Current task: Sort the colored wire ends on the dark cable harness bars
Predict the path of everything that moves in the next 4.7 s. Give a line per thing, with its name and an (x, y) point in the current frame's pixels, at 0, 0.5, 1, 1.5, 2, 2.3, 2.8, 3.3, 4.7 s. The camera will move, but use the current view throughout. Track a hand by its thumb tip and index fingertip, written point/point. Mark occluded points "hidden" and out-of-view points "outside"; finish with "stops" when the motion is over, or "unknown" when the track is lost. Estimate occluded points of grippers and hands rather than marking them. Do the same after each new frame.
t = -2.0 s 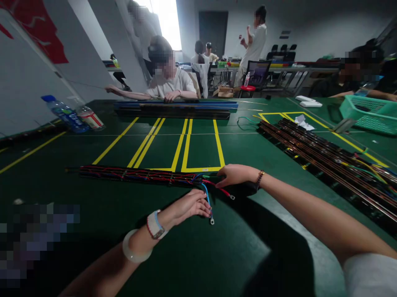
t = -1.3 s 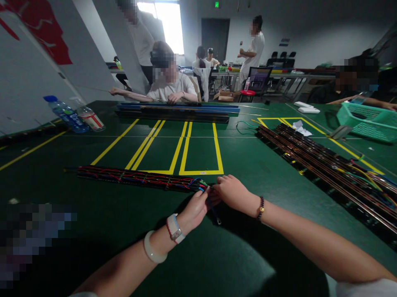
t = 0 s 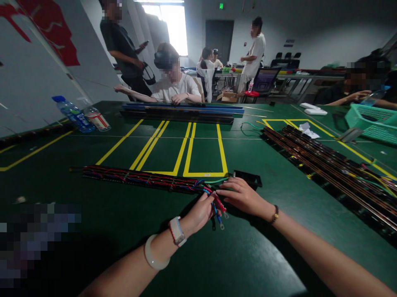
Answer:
left hand: (217, 194)/(217, 193) (214, 194)/(219, 197) (215, 195)/(215, 194) (216, 195)/(215, 203) (214, 197)/(210, 206) (214, 195)/(216, 201) (217, 196)/(215, 200) (218, 191)/(221, 196) (218, 188)/(219, 192)
right hand: (226, 200)/(216, 192) (211, 182)/(214, 185) (195, 178)/(200, 181) (230, 173)/(228, 170) (227, 175)/(224, 174) (204, 194)/(196, 183) (223, 177)/(217, 174) (223, 192)/(224, 187) (223, 177)/(220, 178)

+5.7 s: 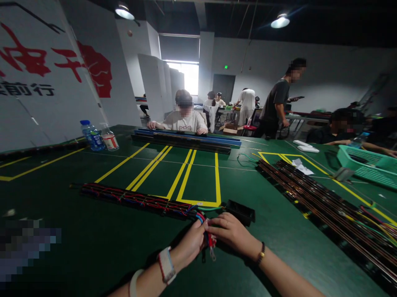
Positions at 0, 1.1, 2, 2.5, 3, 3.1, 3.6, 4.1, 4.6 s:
dark harness bar with red and blue wiring and black end box: (152, 203) (144, 200) (148, 202) (152, 207) (151, 205) (151, 205) (155, 205) (148, 204) (145, 206)
left hand: (212, 220)/(211, 221) (211, 227)/(211, 225) (203, 228)/(198, 236) (206, 221)/(204, 225) (204, 235)/(201, 244) (206, 233)/(201, 245) (212, 223)/(210, 228) (211, 223)/(213, 225) (210, 223)/(212, 223)
right hand: (215, 236)/(205, 228) (183, 205)/(190, 208) (213, 220)/(210, 210) (208, 221)/(200, 218) (223, 206)/(220, 207) (223, 210)/(222, 213) (219, 226)/(219, 231) (217, 225)/(215, 209) (213, 229)/(216, 223)

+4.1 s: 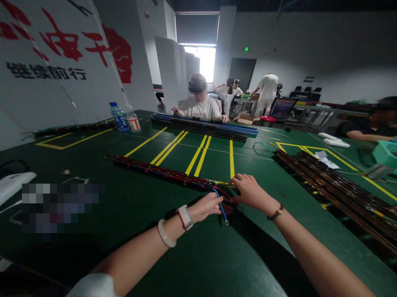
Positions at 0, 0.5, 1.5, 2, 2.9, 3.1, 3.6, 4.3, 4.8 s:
left hand: (227, 197)/(228, 200) (227, 196)/(228, 197) (226, 195)/(227, 196) (223, 196)/(223, 198) (222, 197)/(226, 198) (223, 198)/(225, 200) (224, 197)/(226, 198) (221, 197)/(213, 205) (209, 178)/(206, 183)
right hand: (232, 200)/(230, 187) (228, 203)/(231, 199) (233, 199)/(228, 196) (230, 185)/(226, 184) (227, 195)/(225, 196) (213, 185)/(216, 187) (203, 181)/(205, 180) (233, 210)/(228, 203) (225, 219)/(223, 204)

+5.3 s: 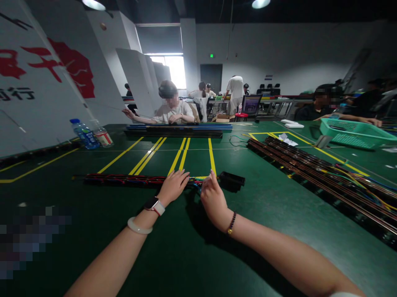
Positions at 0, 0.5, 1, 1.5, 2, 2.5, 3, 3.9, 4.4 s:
dark harness bar with red and blue wiring and black end box: (150, 181) (152, 182) (149, 182) (159, 167) (174, 152) stops
dark harness bar with copper rails and colored wire ends: hidden hidden hidden hidden hidden hidden (331, 191) (341, 188) (295, 169)
left hand: (189, 179)/(190, 174) (185, 177)/(188, 168) (163, 170)/(164, 162) (178, 175)/(177, 165) (181, 175)/(180, 166) (182, 178)/(183, 168) (184, 179)/(184, 170) (184, 182)/(186, 174) (199, 202)/(208, 195)
right hand: (202, 193)/(201, 183) (201, 188)/(196, 182) (180, 184)/(184, 179) (191, 164)/(194, 159) (195, 151)/(197, 146) (257, 177)/(258, 168) (318, 194)/(334, 194) (328, 190)/(337, 191) (278, 168)/(293, 165)

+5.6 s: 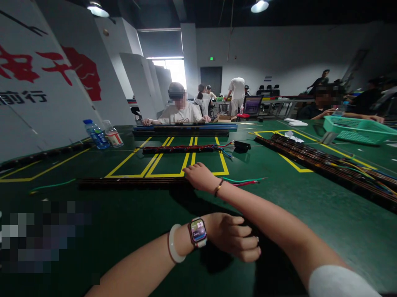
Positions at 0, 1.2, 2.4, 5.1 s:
dark harness bar with copper rails and colored wire ends: (152, 181) (171, 180) (169, 181) (166, 187)
left hand: (244, 256)/(247, 259) (237, 192)/(240, 194) (242, 192)/(245, 192) (248, 197)/(246, 201)
right hand: (186, 179)/(186, 175) (245, 189)/(243, 184) (251, 188)/(253, 191) unknown

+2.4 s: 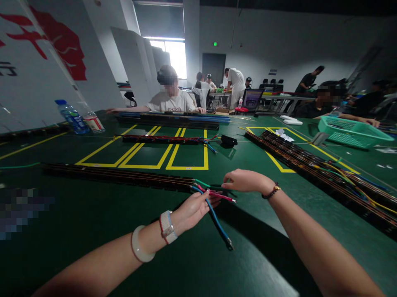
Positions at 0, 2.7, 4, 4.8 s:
dark harness bar with copper rails and colored wire ends: (127, 176) (123, 182) (118, 176) (118, 178)
left hand: (211, 192)/(214, 191) (214, 197)/(213, 201) (208, 194)/(210, 196) (209, 194)/(208, 201)

